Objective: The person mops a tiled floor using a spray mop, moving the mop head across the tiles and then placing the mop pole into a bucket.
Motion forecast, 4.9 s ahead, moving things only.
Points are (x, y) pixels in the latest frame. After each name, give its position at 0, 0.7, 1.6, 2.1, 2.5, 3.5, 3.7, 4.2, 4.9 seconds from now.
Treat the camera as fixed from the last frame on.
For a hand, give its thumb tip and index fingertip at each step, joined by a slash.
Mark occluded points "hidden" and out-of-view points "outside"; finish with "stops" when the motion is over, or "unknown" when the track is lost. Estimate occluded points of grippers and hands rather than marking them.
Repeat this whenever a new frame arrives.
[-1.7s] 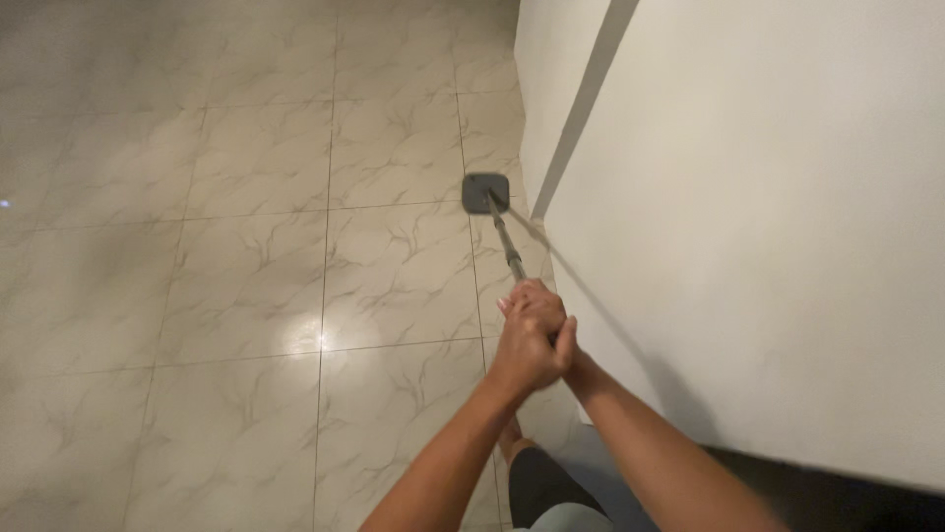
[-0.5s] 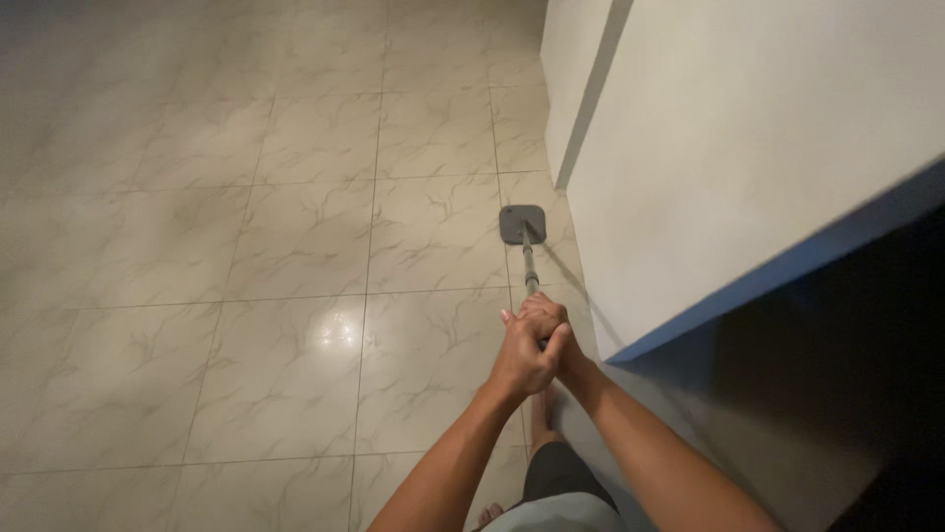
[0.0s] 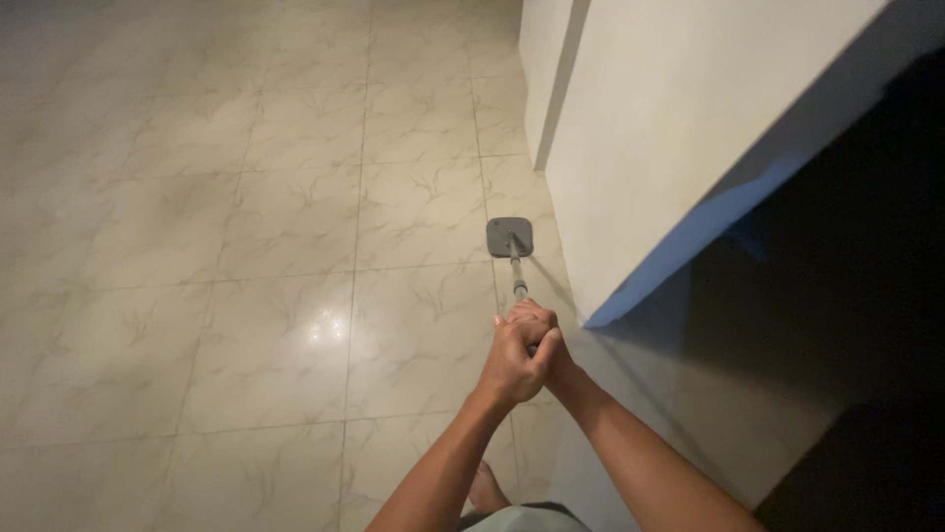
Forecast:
gray flat mop: (518, 279) (526, 374) (531, 211) (544, 230) (545, 313) (518, 298) (498, 251) (479, 188) (463, 306)
left hand: (555, 334)/(545, 350) (566, 463)/(543, 471) (557, 273)/(550, 283) (572, 293)/(564, 304) (590, 392)/(581, 397) (573, 367)/(568, 374) (548, 312)/(542, 316) (514, 250)/(513, 253) (522, 376)/(520, 379)
right hand: (495, 322)/(519, 335) (502, 427)/(523, 435) (512, 272)/(527, 271) (521, 289)/(540, 293) (514, 378)/(536, 381) (507, 357)/(524, 360) (487, 309)/(499, 301) (469, 249)/(478, 250) (455, 364)/(475, 361)

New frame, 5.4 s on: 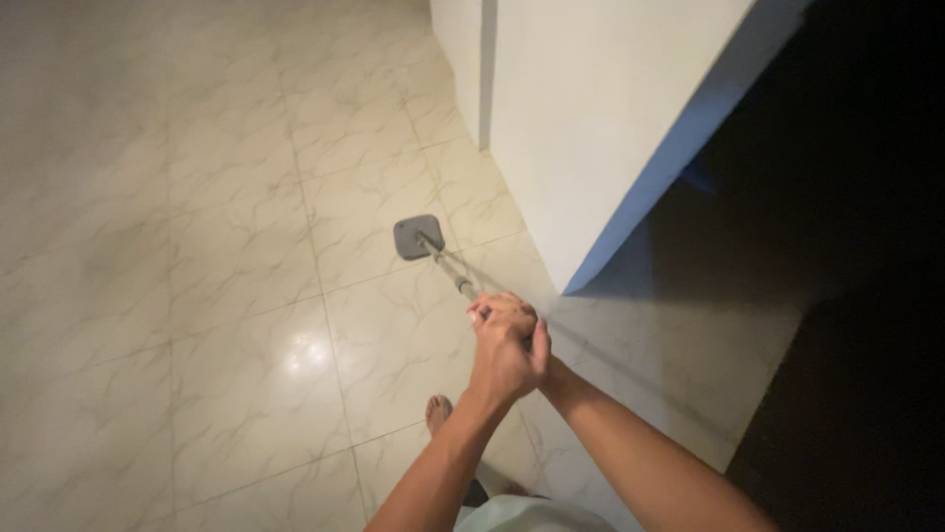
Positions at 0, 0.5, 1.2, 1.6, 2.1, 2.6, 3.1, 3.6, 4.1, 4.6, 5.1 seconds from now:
gray flat mop: (458, 278) (422, 175) (403, 208) (436, 298) (397, 322) (373, 253) (358, 181) (345, 184) (313, 316) (304, 361) (300, 225)
left hand: (541, 330)/(534, 337) (476, 223)/(474, 226) (455, 266)/(448, 276) (508, 367)/(503, 375) (463, 390)/(457, 402) (424, 308)/(417, 317) (405, 235)/(401, 242) (393, 239)/(390, 246) (365, 390)/(356, 407) (355, 443)/(348, 458) (341, 286)/(335, 295)
right hand: (470, 320)/(480, 320) (428, 227)/(440, 229) (394, 272)/(424, 269) (437, 378)/(462, 366) (393, 393)/(414, 385) (378, 303)/(397, 308) (360, 248)/(381, 242) (340, 247)/(367, 243) (307, 373)/(339, 379) (311, 408)/(343, 412) (306, 281)/(324, 286)

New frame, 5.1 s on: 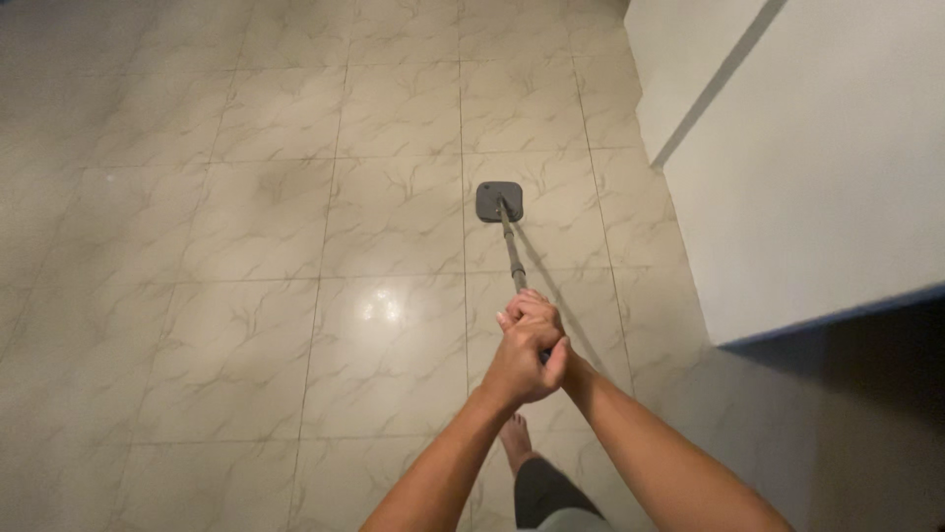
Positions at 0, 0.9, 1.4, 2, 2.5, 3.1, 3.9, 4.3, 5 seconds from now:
gray flat mop: (515, 262) (480, 302) (459, 422) (470, 244) (473, 201) (419, 378) (397, 360) (413, 223) (352, 305)
left hand: (564, 347)/(554, 353) (527, 390)/(515, 400) outside (519, 330)/(504, 328) (512, 272)/(497, 273) (468, 478)/(449, 485) (449, 467)/(429, 472) (456, 301)/(438, 298) (397, 398)/(374, 398)
right hand: (502, 315)/(520, 324) (457, 357)/(487, 360) (443, 451)/(462, 457) (460, 307)/(475, 312) (456, 265)/(471, 264) (396, 439)/(420, 436) (386, 415)/(408, 425) (408, 290)/(423, 283) (337, 363)/(363, 358)

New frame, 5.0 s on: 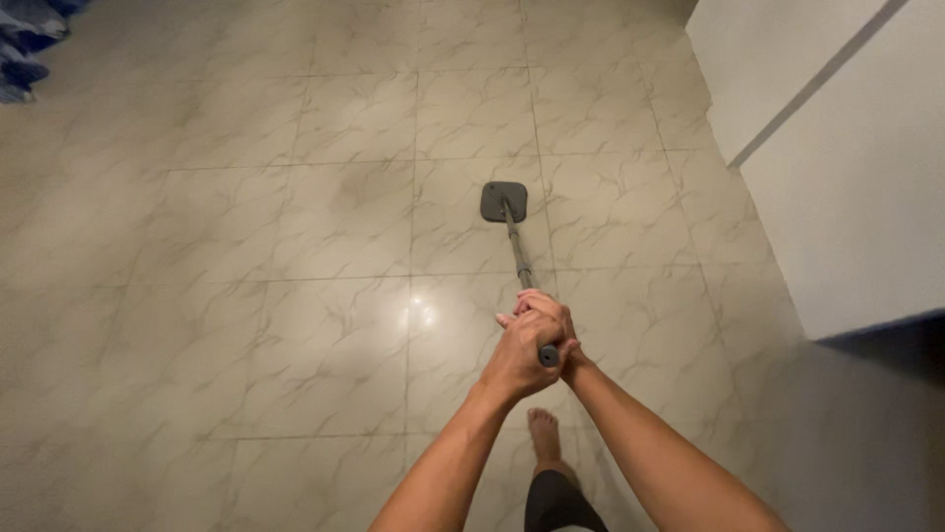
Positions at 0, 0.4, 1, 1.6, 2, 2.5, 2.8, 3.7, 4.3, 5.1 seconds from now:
gray flat mop: (521, 265) (521, 358) (504, 311) (512, 175) (497, 193) (443, 299) (407, 355) (444, 211) (415, 196) (342, 361)
left hand: (575, 345)/(554, 345) (586, 458)/(565, 458) (562, 403)/(544, 400) (557, 235)/(543, 233) (540, 261)/(523, 263) (484, 384)/(465, 383) (457, 436)/(437, 435) (484, 280)/(473, 279) (454, 265)/(438, 264) (375, 457)/(356, 458)
right hand: (500, 319)/(525, 315) (500, 400)/(526, 412) (490, 358)/(512, 367) (495, 247)/(514, 235) (475, 265)/(499, 251) (418, 357)/(443, 356) (396, 386)/(420, 393) (438, 274)/(454, 268) (401, 257)/(423, 248) (341, 394)/(361, 405)

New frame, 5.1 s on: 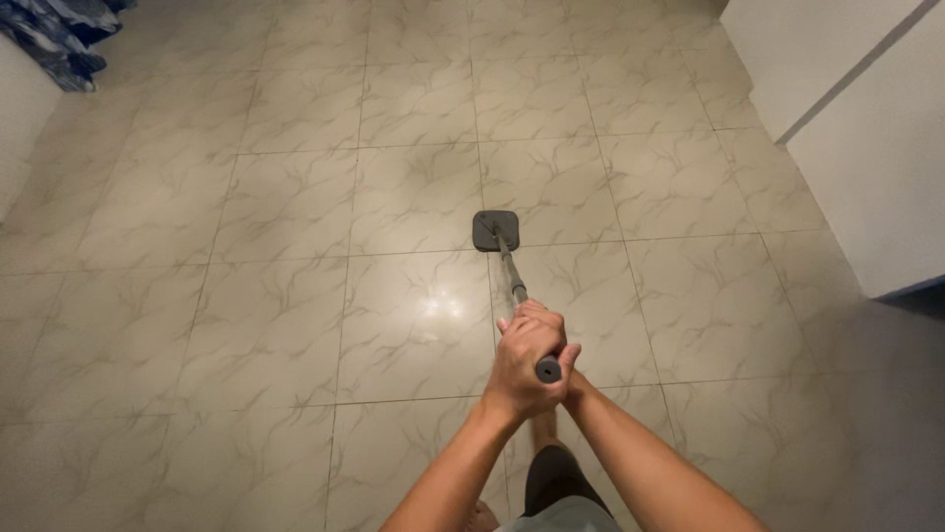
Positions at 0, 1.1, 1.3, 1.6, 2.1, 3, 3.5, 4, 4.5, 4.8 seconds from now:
gray flat mop: (517, 282) (494, 138) (488, 161) (468, 221) (448, 251) (469, 136) (433, 197) (409, 260) (412, 175) (409, 135)
left hand: (572, 350)/(558, 351) (533, 198)/(518, 198) (527, 227)/(511, 226) (510, 286)/(499, 282) (487, 315)/(473, 314) (507, 180)/(494, 184) (468, 256)/(453, 256) (444, 313)/(431, 313) (445, 235)/(434, 235) (438, 195)/(426, 195)
right hand: (499, 319)/(517, 329) (478, 207)/(496, 197) (467, 226)/(488, 219) (448, 269)/(470, 274) (436, 295)/(453, 303) (456, 203)/(470, 192) (412, 253)/(438, 252) (395, 302)/(415, 305) (402, 237)/(410, 234) (397, 207)/(411, 201)

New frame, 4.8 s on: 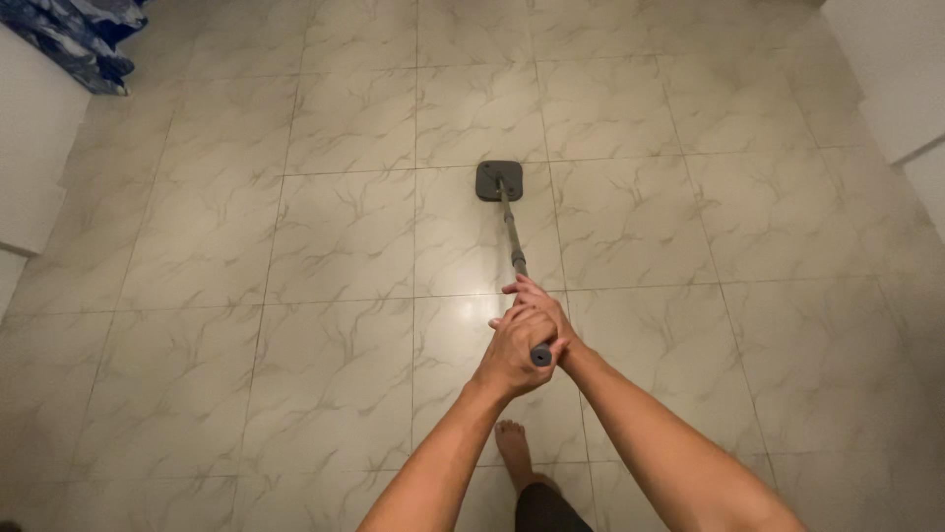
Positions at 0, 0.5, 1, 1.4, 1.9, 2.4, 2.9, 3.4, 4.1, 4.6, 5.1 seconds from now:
gray flat mop: (515, 248) (494, 291) (414, 500) (436, 434) (459, 273) (441, 287) (354, 486) (378, 515) (406, 259) (392, 305) (319, 512)
left hand: (564, 344)/(548, 344) (540, 385)/(522, 389) outside outside (500, 369)/(482, 370) (479, 388)/(462, 392) outside outside (441, 347)/(429, 348) (428, 397)/(413, 402) outside
right hand: (495, 330)/(511, 321) (466, 357)/(493, 350) (395, 514)/(420, 527) (423, 459)/(447, 475) (445, 339)/(462, 334) (419, 355)/(448, 348) (345, 511)/(376, 520) (382, 519)/outside (399, 319)/(412, 317) (371, 374)/(397, 360) outside

